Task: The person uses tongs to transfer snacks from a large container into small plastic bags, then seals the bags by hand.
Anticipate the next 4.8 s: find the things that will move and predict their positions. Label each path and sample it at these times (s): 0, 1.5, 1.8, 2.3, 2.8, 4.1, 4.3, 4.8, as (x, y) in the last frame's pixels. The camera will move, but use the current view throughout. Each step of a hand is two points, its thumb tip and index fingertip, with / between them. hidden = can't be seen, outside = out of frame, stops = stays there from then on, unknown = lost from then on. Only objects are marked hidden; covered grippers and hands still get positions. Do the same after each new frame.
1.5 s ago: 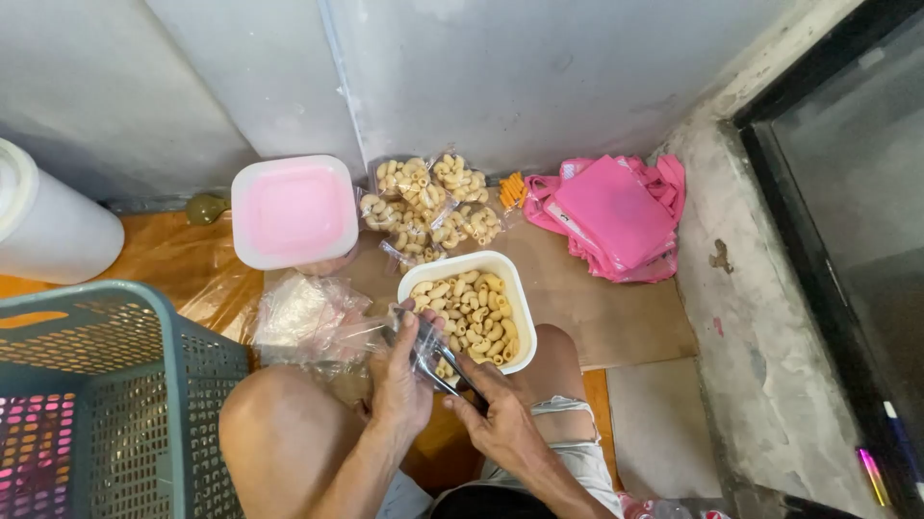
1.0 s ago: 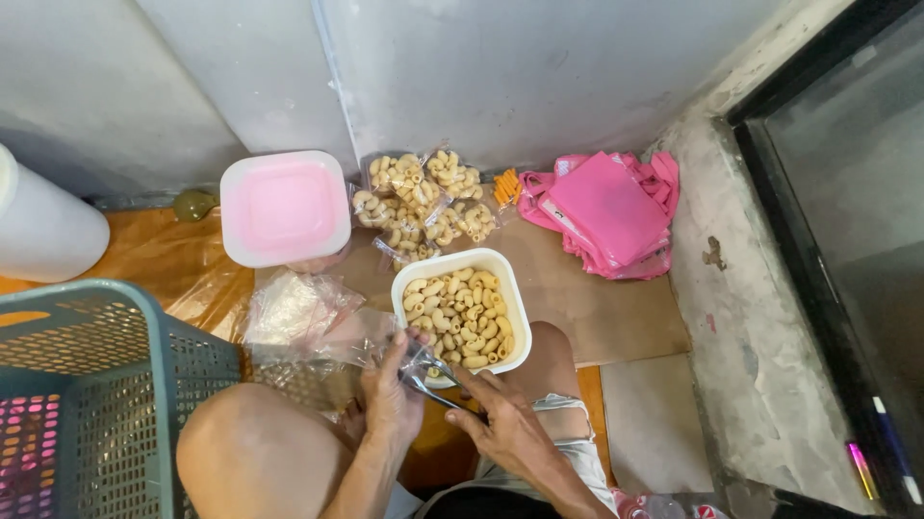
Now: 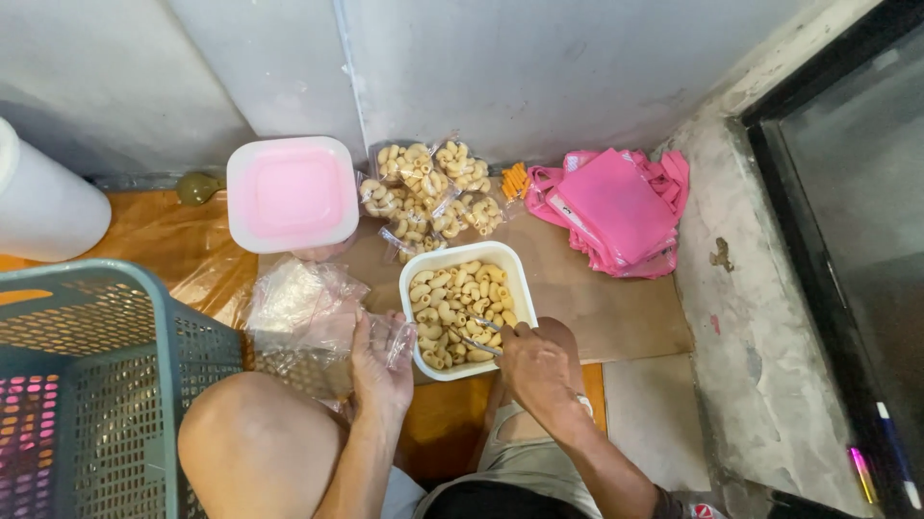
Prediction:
metal tongs: (487, 337) (466, 345) (465, 349) (482, 351) (450, 352) (444, 354) (450, 355) (476, 338)
small clear plastic snack bag: (375, 337) (380, 332) (381, 332) (379, 331) (386, 326) (400, 326) (389, 323) (365, 331)
left hand: (361, 315)/(372, 320) (369, 312)/(390, 314) (372, 311)/(390, 314) (373, 312)/(382, 318) (389, 310)/(407, 309) (424, 323)/(430, 313) (399, 312)/(404, 312) (371, 313)/(380, 315)
right hand: (514, 373)/(520, 350) (491, 355)/(499, 345) (486, 363)/(498, 353) (518, 376)/(513, 343) (472, 385)/(471, 338) (459, 384)/(464, 343) (474, 385)/(477, 348) (502, 369)/(503, 334)

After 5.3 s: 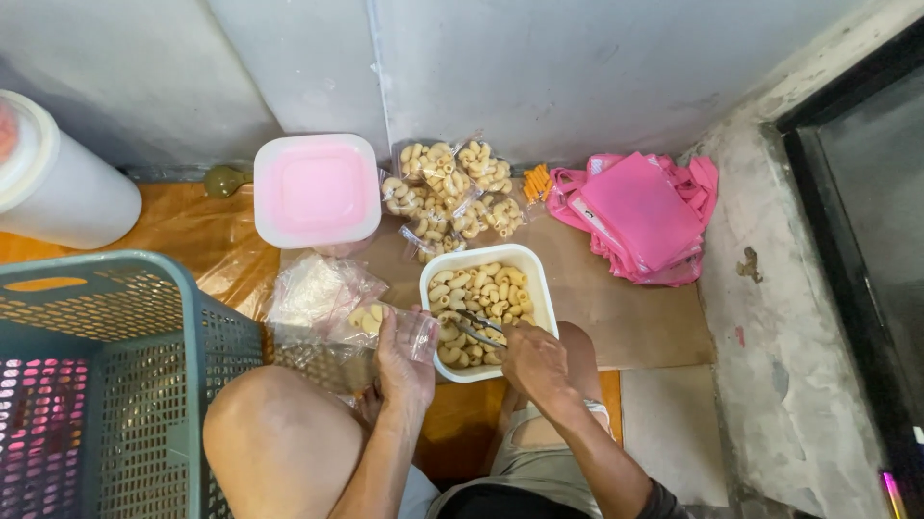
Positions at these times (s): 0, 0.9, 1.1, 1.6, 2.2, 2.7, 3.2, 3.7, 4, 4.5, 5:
metal tongs: (485, 330) (466, 362) (467, 358) (465, 359) (505, 345) (474, 354) (487, 356) (465, 348) (461, 347) (462, 343) (489, 339)
small clear plastic snack bag: (387, 326) (411, 319) (397, 316) (403, 317) (386, 326) (391, 321) (393, 317) (394, 317) (397, 318) (397, 314) (385, 321)
left hand: (383, 310)/(403, 313) (424, 315)/(434, 308) (411, 311)/(416, 307) (421, 314)/(431, 306) (395, 309)/(405, 309) (372, 310)/(409, 307) (400, 309)/(416, 296) (407, 310)/(407, 300) (409, 310)/(416, 301) (416, 313)/(419, 300) (394, 309)/(403, 305)
right hand: (501, 359)/(506, 343) (477, 389)/(480, 351) (491, 388)/(492, 351) (483, 386)/(486, 348) (536, 376)/(534, 349) (495, 350)/(493, 355) (517, 385)/(511, 350) (490, 381)/(495, 341) (480, 380)/(489, 334) (480, 373)/(487, 335) (521, 362)/(512, 345)

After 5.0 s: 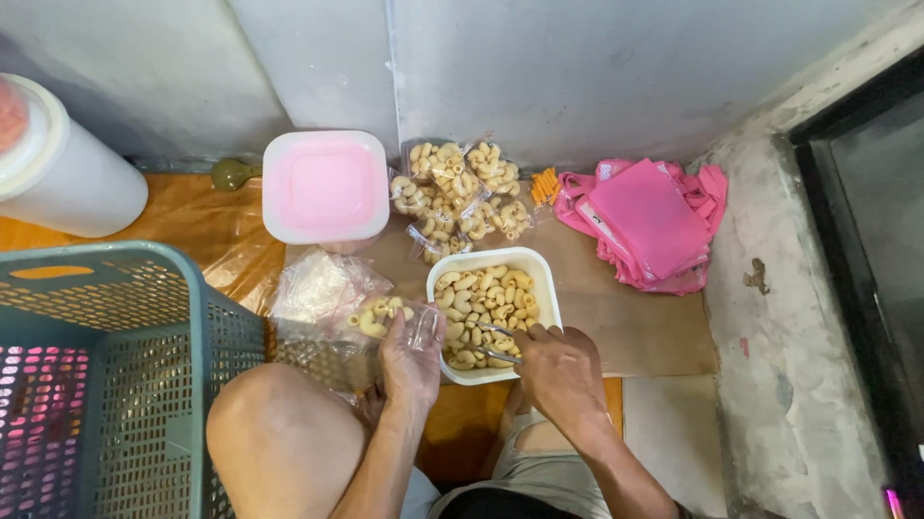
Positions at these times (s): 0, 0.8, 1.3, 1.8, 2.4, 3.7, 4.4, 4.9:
metal tongs: (497, 342) (492, 363) (471, 355) (506, 303) (508, 326) (482, 358) (486, 329) (510, 337)
left hand: (402, 308)/(411, 304) (384, 311)/(419, 299) (407, 310)/(433, 302) (391, 310)/(422, 303) (386, 309)/(399, 302) (422, 309)/(433, 302) (390, 308)/(419, 299) (390, 309)/(405, 301)
right hand: (528, 366)/(520, 348) (525, 396)/(512, 365) (494, 387)/(496, 352) (531, 331)/(528, 307) (534, 362)/(536, 336) (507, 388)/(502, 351) (512, 363)/(513, 342) (538, 373)/(535, 342)

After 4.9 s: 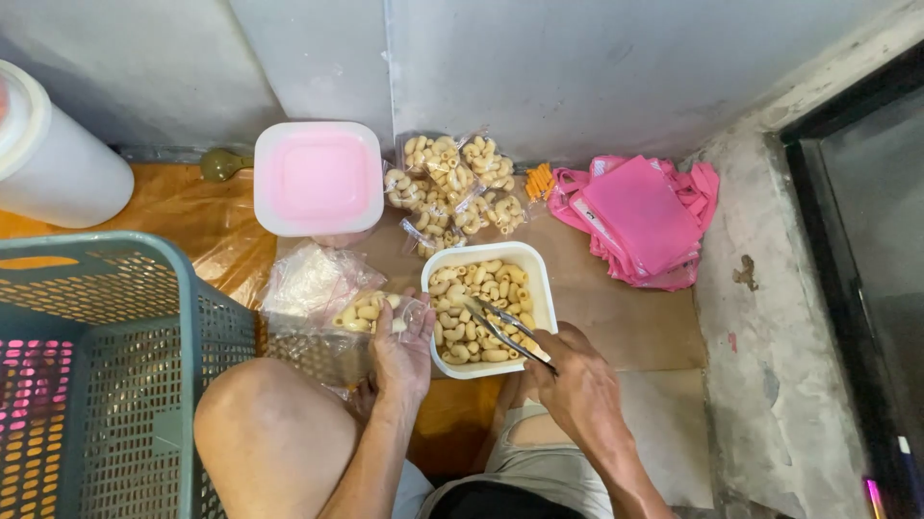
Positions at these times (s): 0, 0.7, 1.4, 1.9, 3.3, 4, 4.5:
metal tongs: (507, 330) (468, 348) (480, 337) (473, 335) (488, 313) (471, 334) (467, 345)
small clear plastic snack bag: (375, 314) (387, 315) stops
left hand: (385, 302)/(400, 294) (400, 303)/(416, 292) (415, 302)/(419, 297) (410, 303)/(404, 301) (409, 300)/(415, 293) (398, 297)/(410, 289) (406, 300)/(408, 292)
right hand: (534, 367)/(532, 335) (494, 386)/(497, 342) (504, 373)/(504, 337) (497, 371)/(501, 336) (518, 322)/(518, 321) (513, 361)/(509, 335) (506, 371)/(500, 337)

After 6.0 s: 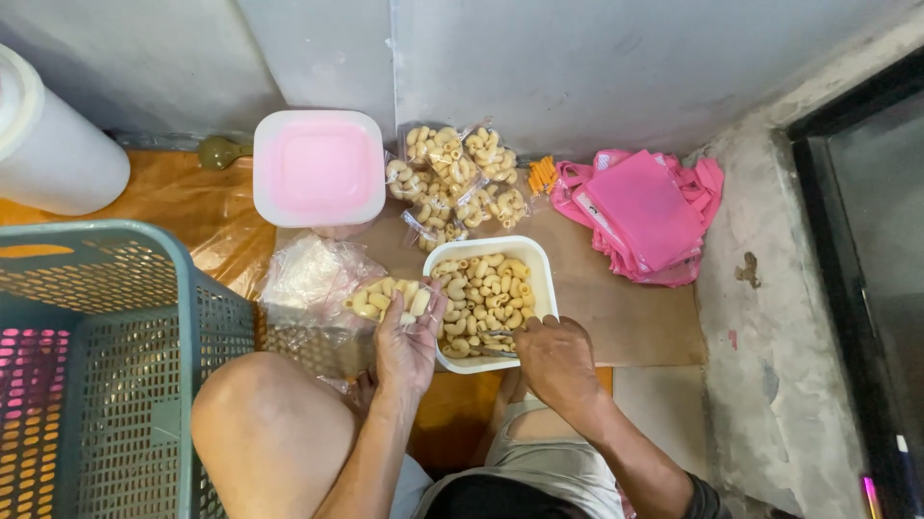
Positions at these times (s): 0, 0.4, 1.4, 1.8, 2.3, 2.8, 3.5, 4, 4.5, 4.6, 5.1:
metal tongs: (498, 343) (488, 338) (479, 342) (487, 341) (480, 350) (477, 349) (472, 349) (481, 342) (500, 320) (513, 300) (511, 300)
small clear plastic snack bag: (393, 301) (392, 300) (405, 304) (398, 303) (400, 302) (395, 302) (396, 301) (394, 301) (393, 302) (391, 302) (422, 303)
left hand: (398, 291)/(412, 283) (382, 292)/(409, 282) (399, 293)/(430, 282) (393, 292)/(427, 282) (415, 293)/(428, 286) (397, 291)/(423, 283) (389, 293)/(408, 285) (393, 291)/(415, 280) (391, 294)/(401, 285) (392, 296)/(407, 284) (417, 295)/(443, 283)
right hand: (531, 354)/(528, 352) (511, 331)/(508, 340) (501, 368)/(498, 327) (517, 375)/(519, 336) (505, 376)/(498, 337) (499, 386)/(499, 340) (496, 386)/(498, 344) (508, 379)/(513, 341) (517, 356)/(523, 317) (528, 341)/(546, 302) (471, 322)/(471, 320)

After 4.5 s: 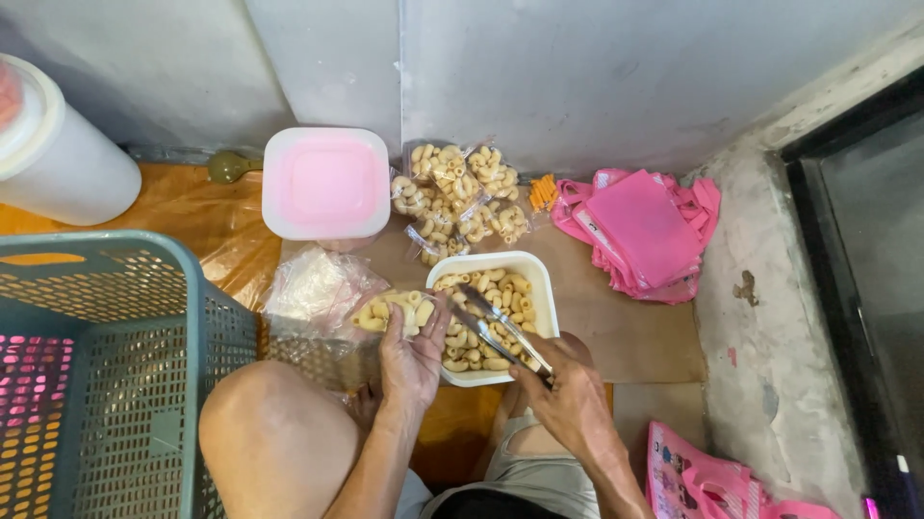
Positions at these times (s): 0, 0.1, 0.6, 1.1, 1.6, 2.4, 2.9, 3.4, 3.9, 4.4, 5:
metal tongs: (500, 333) (513, 313) stops
small clear plastic snack bag: (396, 313) (394, 314) (424, 315) (444, 322) (461, 334) (507, 427) (496, 414) (492, 409) (494, 407) (496, 399) (510, 410)
left hand: (394, 305)/(404, 297) (395, 308)/(410, 296) (420, 307)/(445, 296) (463, 328)/(467, 305) (482, 343)/(472, 308) (521, 391)/(523, 380) (510, 380)/(493, 373) (502, 366)/(484, 367) (498, 361)/(485, 363) (496, 361)/(472, 348) (509, 372)/(488, 355)
right hand: (516, 368)/(523, 330) (527, 354)/(545, 316) (472, 334)/(472, 332) (481, 330)/(487, 317) (535, 332)/(510, 317) (531, 380)/(524, 379) (519, 376)/(517, 374) (526, 375)/(529, 362) (511, 379)/(522, 360) (533, 369)/(542, 357) (530, 372)/(540, 356)

